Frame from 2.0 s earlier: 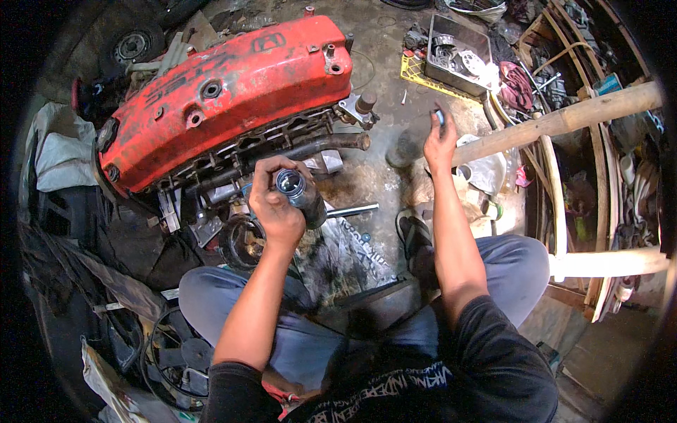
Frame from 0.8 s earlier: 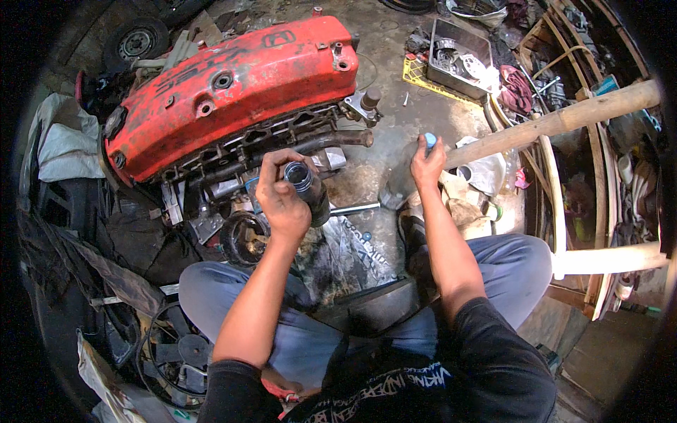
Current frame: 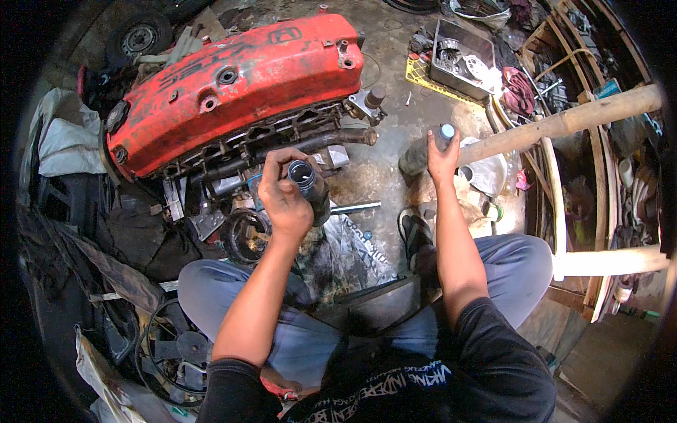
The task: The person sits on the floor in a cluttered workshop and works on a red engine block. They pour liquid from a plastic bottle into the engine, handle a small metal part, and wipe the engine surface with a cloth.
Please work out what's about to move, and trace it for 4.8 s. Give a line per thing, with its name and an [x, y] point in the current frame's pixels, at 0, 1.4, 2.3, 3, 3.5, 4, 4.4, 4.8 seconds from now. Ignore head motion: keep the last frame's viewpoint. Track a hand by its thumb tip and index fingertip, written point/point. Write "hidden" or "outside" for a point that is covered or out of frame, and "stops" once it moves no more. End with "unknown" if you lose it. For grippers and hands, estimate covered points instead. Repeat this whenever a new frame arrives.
plastic bottle of dark green liquid: [310, 188] [327, 222] [340, 219] [318, 268] [314, 265] [322, 263] [329, 257] [343, 251]
grey-blue bottle cap: hidden hidden [412, 187] [322, 255] [316, 250] [325, 248] [337, 243] [353, 232]
left hand: [288, 183]/[301, 157] [323, 221]/[330, 197] [318, 202]/[340, 188] [302, 251]/[318, 230] [296, 252]/[309, 228] [304, 254]/[317, 222] [315, 247]/[319, 215] [326, 236]/[326, 211]
right hand: [432, 132]/[449, 127] [377, 240]/[371, 227] [423, 178]/[414, 178] [326, 270]/[321, 248] [320, 267]/[311, 239] [326, 266]/[325, 234] [327, 246]/[339, 237] [340, 228]/[353, 228]

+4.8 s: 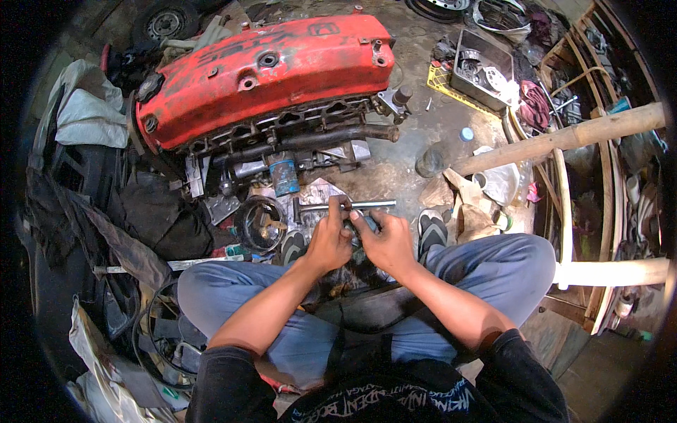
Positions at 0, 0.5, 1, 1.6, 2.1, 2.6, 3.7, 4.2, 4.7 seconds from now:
plastic bottle of dark green liquid: [358, 241] [373, 246] [401, 254] [402, 250] [405, 248] [405, 248] [386, 228] stops
grey-blue bottle cap: [369, 223] [382, 192] [408, 209] [401, 208] [401, 206] [399, 205] [387, 196] [383, 199] [385, 202]
left hand: [342, 225]/[345, 201] [373, 182]/[352, 180] [350, 174]/[331, 178] [347, 170]/[341, 173] [344, 170]/[341, 170] [346, 171]/[336, 172] [383, 206]/[376, 186] [385, 208]/[381, 191] [390, 217]/[387, 195]
right hand: [357, 217]/[370, 220] [369, 227]/[381, 209] [407, 221]/[403, 229] [404, 216]/[392, 231] [405, 214]/[394, 229] [403, 213]/[392, 229] [381, 224]/[390, 205] [377, 230]/[392, 204] [377, 229]/[389, 201]

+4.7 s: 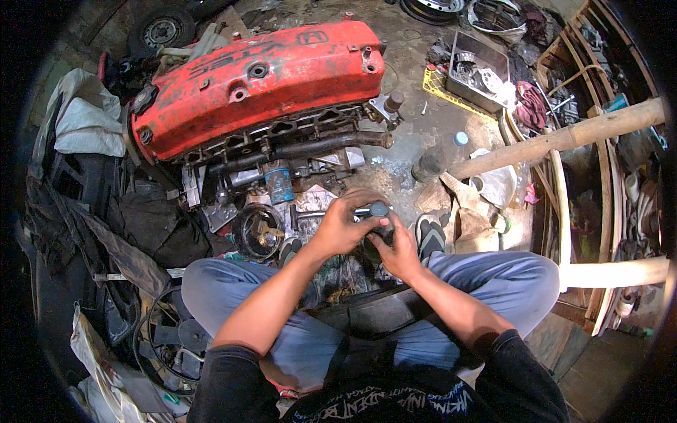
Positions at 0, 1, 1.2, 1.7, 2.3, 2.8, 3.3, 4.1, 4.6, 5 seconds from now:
plastic bottle of dark green liquid: [379, 237] [352, 231] [335, 218] [296, 219] [312, 211] [332, 171] [432, 132] [337, 1] [347, 75] [301, 155]
grey-blue bottle cap: [379, 209] [345, 151] [316, 122] [287, 122] [275, 116] [308, 98] [369, 93] [236, 59] [245, 45] [274, 99]
left hand: [384, 224]/[381, 202] [244, 149]/[261, 145] [163, 162]/[179, 152] [137, 170]/[150, 159] [216, 171]/[268, 190] [366, 222]/[342, 188] [389, 296]/[373, 269] [385, 281]/[366, 256] [349, 178]/[332, 161] [296, 157]/[272, 120]
right hand: [372, 236]/[384, 208] [347, 181]/[346, 184] [331, 138]/[311, 160] [298, 132]/[277, 164] [295, 126]/[275, 161] [299, 173]/[328, 120] [418, 139]/[398, 78] [293, 32]/[264, 23] [319, 82]/[279, 20] [309, 176]/[295, 99]

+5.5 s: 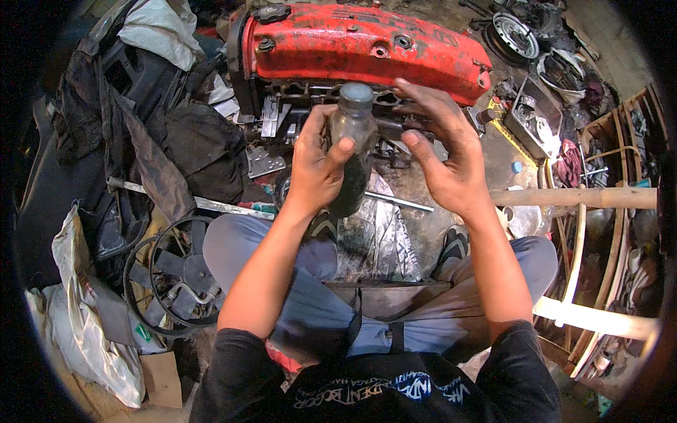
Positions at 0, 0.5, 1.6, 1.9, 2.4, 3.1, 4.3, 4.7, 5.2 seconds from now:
plastic bottle of dark green liquid: [350, 153] [317, 128] [288, 145] [294, 151] [302, 132] [364, 190] [447, 179] [437, 194] [439, 185]
grey-blue bottle cap: [357, 94] [345, 99] [308, 129] [325, 137] [305, 83] [352, 93] [438, 90] [442, 102] [447, 106]
left hand: [364, 142]/[348, 110] [349, 142]/[319, 104] [328, 169]/[285, 117] [334, 169]/[294, 122] [325, 114]/[293, 105] [254, 77]/[280, 96] [277, 61]/[297, 78] [287, 47]/[308, 62] [279, 49]/[304, 59]
right hand: [403, 136]/[403, 88] [359, 120]/[365, 94] [329, 148]/[321, 116] [344, 155]/[334, 125] [348, 152]/[354, 113] [358, 133]/[346, 158] [458, 121]/[427, 143] [446, 139]/[418, 158] [448, 137]/[425, 156]

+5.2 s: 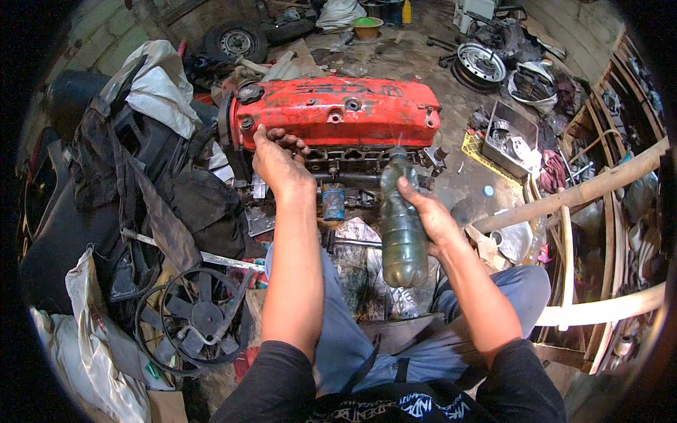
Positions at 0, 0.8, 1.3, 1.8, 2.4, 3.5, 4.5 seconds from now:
plastic bottle of dark green liquid: [402, 222] [328, 217] [317, 224] [317, 212] [348, 251] [337, 255] [329, 266]
grey-blue bottle cap: [398, 152] [290, 150] [267, 168] [310, 177] [354, 241] [328, 249] hidden
left hand: [256, 127]/[276, 133] [155, 201]/[171, 204] [142, 228]/[157, 230] [259, 211]/[259, 216] [204, 201]/[189, 196] [228, 230]/[208, 211] [270, 239]/[267, 227]
right hand: [400, 180]/[388, 199] [307, 179]/[313, 199] [289, 194]/[302, 212] [303, 212]/[318, 191] [348, 255]/[356, 235] [337, 257]/[339, 242] [329, 275]/[326, 256]

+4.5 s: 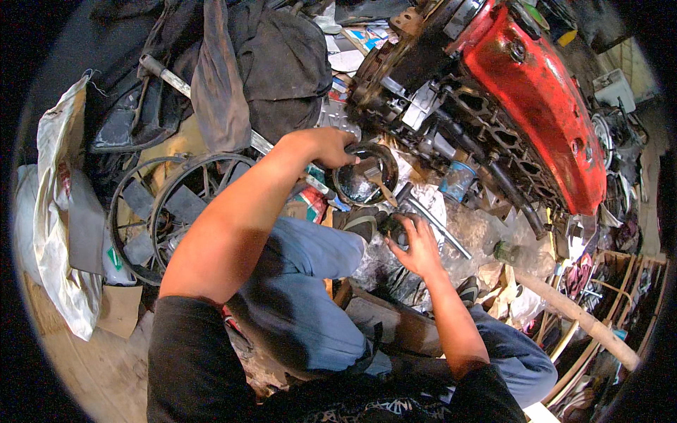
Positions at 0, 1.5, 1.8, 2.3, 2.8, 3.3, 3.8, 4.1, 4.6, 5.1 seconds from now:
plastic bottle of dark green liquid: [396, 228] [399, 235] [399, 235] [399, 235] [399, 235] [399, 235] [399, 235] [399, 235] [374, 265] [376, 244]
grey-blue bottle cap: hidden hidden [402, 241] [402, 241] [402, 241] [402, 241] [402, 241] [402, 241] [380, 269] [366, 285]
small thin metal rod: hidden hidden hidden [427, 178] [498, 217] [575, 206] [577, 175] [572, 166] [569, 178] [571, 194]
left hand: [358, 165]/[354, 143] [352, 160]/[343, 144] [352, 153]/[341, 144] [393, 152]/[397, 151] [497, 201]/[482, 192] [570, 161]/[569, 142] [563, 111]/[579, 99] [564, 142]/[571, 136] [398, 249]/[387, 215] [380, 249]/[368, 220]
right hand: [392, 239]/[402, 218] [361, 196]/[362, 195] [375, 187]/[377, 174] [447, 202]/[446, 199] [502, 242]/[498, 238] [577, 228]/[578, 221] [577, 189]/[582, 183] [574, 181]/[576, 175] [576, 189]/[573, 187] [578, 206]/[575, 199]

